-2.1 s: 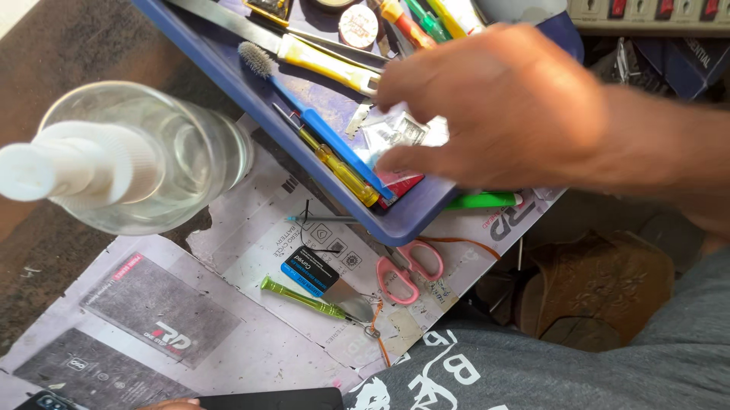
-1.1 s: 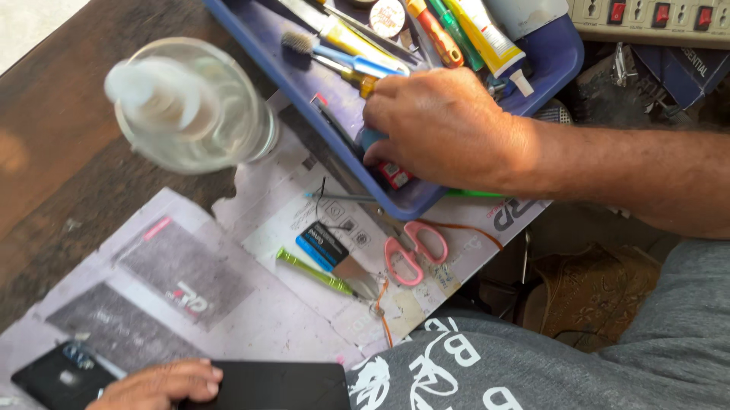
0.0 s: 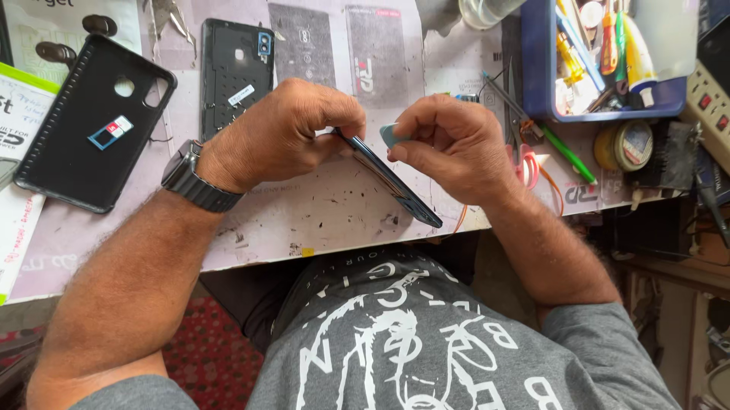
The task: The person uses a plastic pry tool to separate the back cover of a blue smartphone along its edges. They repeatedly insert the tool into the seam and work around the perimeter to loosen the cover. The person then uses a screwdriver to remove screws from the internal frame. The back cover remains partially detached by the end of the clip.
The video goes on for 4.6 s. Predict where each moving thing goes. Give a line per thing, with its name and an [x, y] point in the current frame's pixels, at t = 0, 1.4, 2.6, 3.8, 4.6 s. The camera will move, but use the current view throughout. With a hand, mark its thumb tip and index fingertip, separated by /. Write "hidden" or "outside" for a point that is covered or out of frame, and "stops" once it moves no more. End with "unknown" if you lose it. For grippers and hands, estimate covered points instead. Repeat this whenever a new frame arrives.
teal plastic pry pick: [390, 134] [388, 148] [426, 183] [456, 204] [456, 207]
right hand: [397, 156]/[398, 134] [392, 153]/[389, 138] [431, 189]/[430, 171] [460, 209]/[467, 191] [460, 214]/[467, 195]

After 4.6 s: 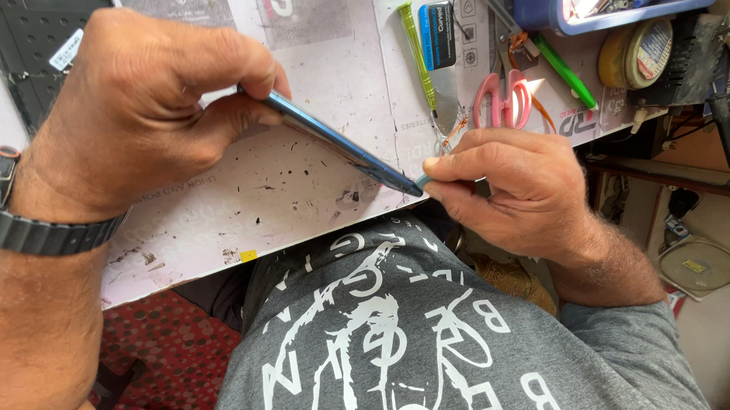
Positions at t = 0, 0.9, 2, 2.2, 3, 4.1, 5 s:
blue smartphone: [333, 141] [341, 150] [339, 150] [342, 156] [334, 128] [312, 103] [321, 132]
teal plastic pry pick: [423, 181] [428, 196] [417, 193] [404, 186] hidden hidden hidden
left hand: [275, 105]/[274, 90] [244, 101]/[251, 104] [258, 96]/[255, 99] [255, 99]/[256, 103] [304, 118]/[302, 99] [344, 184]/[351, 180] [358, 186]/[346, 171]
right hand: [428, 189]/[436, 166] [434, 203]/[444, 180] [421, 198]/[434, 175] [412, 191]/[422, 167] [345, 170]/[305, 74] [319, 72]/[281, 5] [317, 91]/[274, 33]

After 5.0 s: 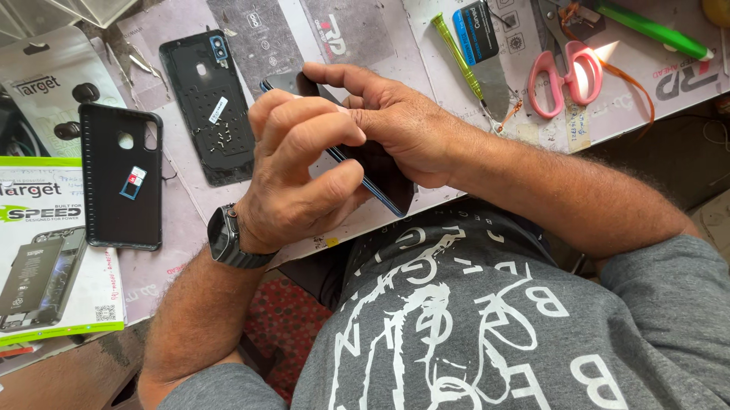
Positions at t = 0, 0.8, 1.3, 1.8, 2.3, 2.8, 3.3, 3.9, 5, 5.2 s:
blue smartphone: [342, 146] [326, 136] [325, 133] [327, 124] [338, 124] [343, 137] [339, 138] [338, 141] [331, 119] [333, 117]
left hand: [380, 186]/[353, 177] [392, 203]/[384, 203] [398, 197]/[387, 210] [386, 227]/[390, 217] [381, 189]/[371, 189] [373, 189]/[370, 187] [376, 192]/[372, 198] [383, 194]/[372, 191] [403, 162]/[403, 156] [401, 153]/[407, 151]
right hand: [334, 114]/[306, 73] [323, 108]/[300, 70] [319, 107]/[298, 68] [317, 108]/[300, 63] [329, 105]/[308, 61] [334, 112]/[306, 73] [331, 112]/[307, 76] [334, 115]/[309, 94] [422, 143]/[421, 115] [428, 137]/[430, 121]

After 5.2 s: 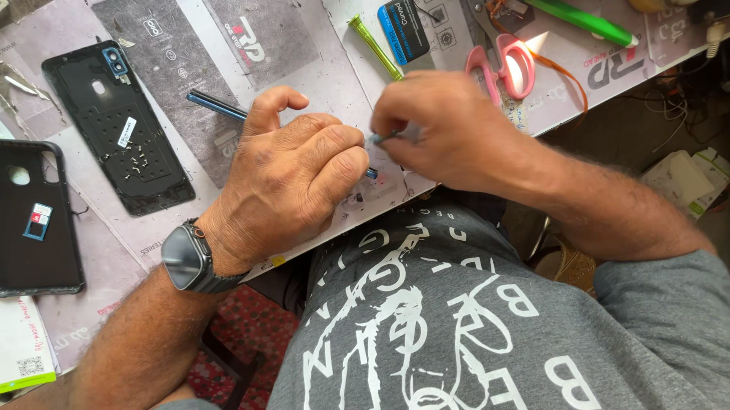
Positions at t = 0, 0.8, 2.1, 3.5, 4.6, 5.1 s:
blue smartphone: [277, 132] [279, 139] [277, 134] [286, 132] [302, 88] [335, 131]
teal plastic pry pick: [378, 139] [380, 164] [381, 168] [391, 140] hidden hidden
left hand: [354, 164]/[359, 163] [353, 173]/[354, 162] [353, 165]/[353, 157] [354, 162]/[354, 156] [355, 166]/[369, 163] [299, 126]/[228, 124]
right hand: [383, 143]/[384, 127] [385, 173]/[385, 149] [384, 174]/[392, 157] [395, 143]/[396, 129] [368, 98]/[283, 52] [378, 184]/[289, 71]

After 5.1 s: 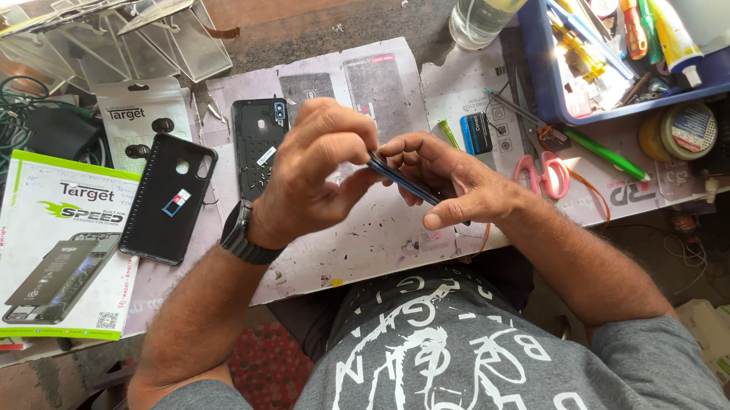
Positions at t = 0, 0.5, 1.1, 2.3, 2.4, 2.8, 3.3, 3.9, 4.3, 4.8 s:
blue smartphone: [413, 187] [412, 201] [415, 211] [397, 159] [395, 158] [390, 173] [400, 182] [402, 178] stops
teal plastic pry pick: hidden hidden hidden hidden hidden [456, 192] [460, 198] [456, 193] [438, 189] [441, 189]
left hand: [393, 177]/[365, 161] [385, 192]/[372, 189] [399, 219]/[370, 204] [403, 200]/[367, 115] [404, 200]/[371, 118] [398, 207]/[378, 131] [409, 211]/[395, 145] [410, 213]/[400, 133] [415, 209]/[396, 136] [421, 208]/[400, 136]
right hand: [432, 228]/[384, 152] [438, 242]/[387, 167] [438, 252]/[391, 178] [410, 229]/[402, 123] [414, 234]/[402, 125] [469, 171]/[470, 156] [465, 210]/[464, 189] [461, 196]/[458, 180] [442, 205]/[450, 174] [439, 203]/[447, 178]

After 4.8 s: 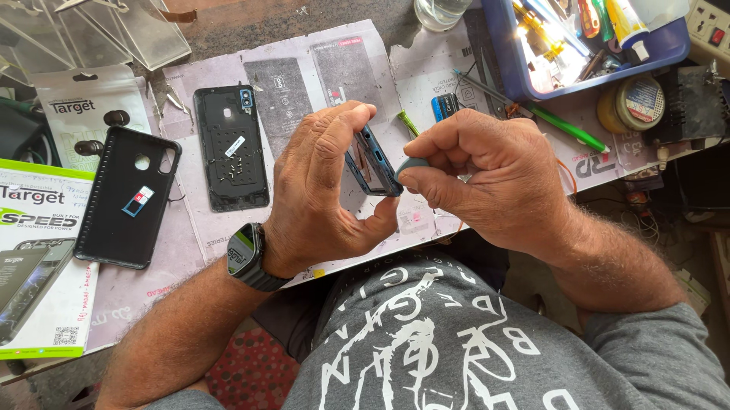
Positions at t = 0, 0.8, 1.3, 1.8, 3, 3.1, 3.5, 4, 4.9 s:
teal plastic pry pick: [411, 166] [409, 156] [412, 161] [405, 156] [384, 136] [384, 137] [382, 123] [375, 103] [401, 110]
left hand: [392, 191]/[365, 113] [390, 187]/[357, 109] [392, 187]/[357, 115] [394, 186]/[354, 120] [389, 182]/[350, 115] [389, 183]/[351, 115] [390, 181]/[353, 113] [393, 178]/[349, 103] [387, 178]/[366, 96]
right hand: [409, 182]/[416, 156] [409, 169]/[411, 136] [412, 175]/[417, 147] [404, 167]/[412, 143] [385, 149]/[392, 124] [384, 149]/[391, 125] [384, 131]/[392, 112] [373, 112]/[384, 93] [413, 113]/[410, 88]

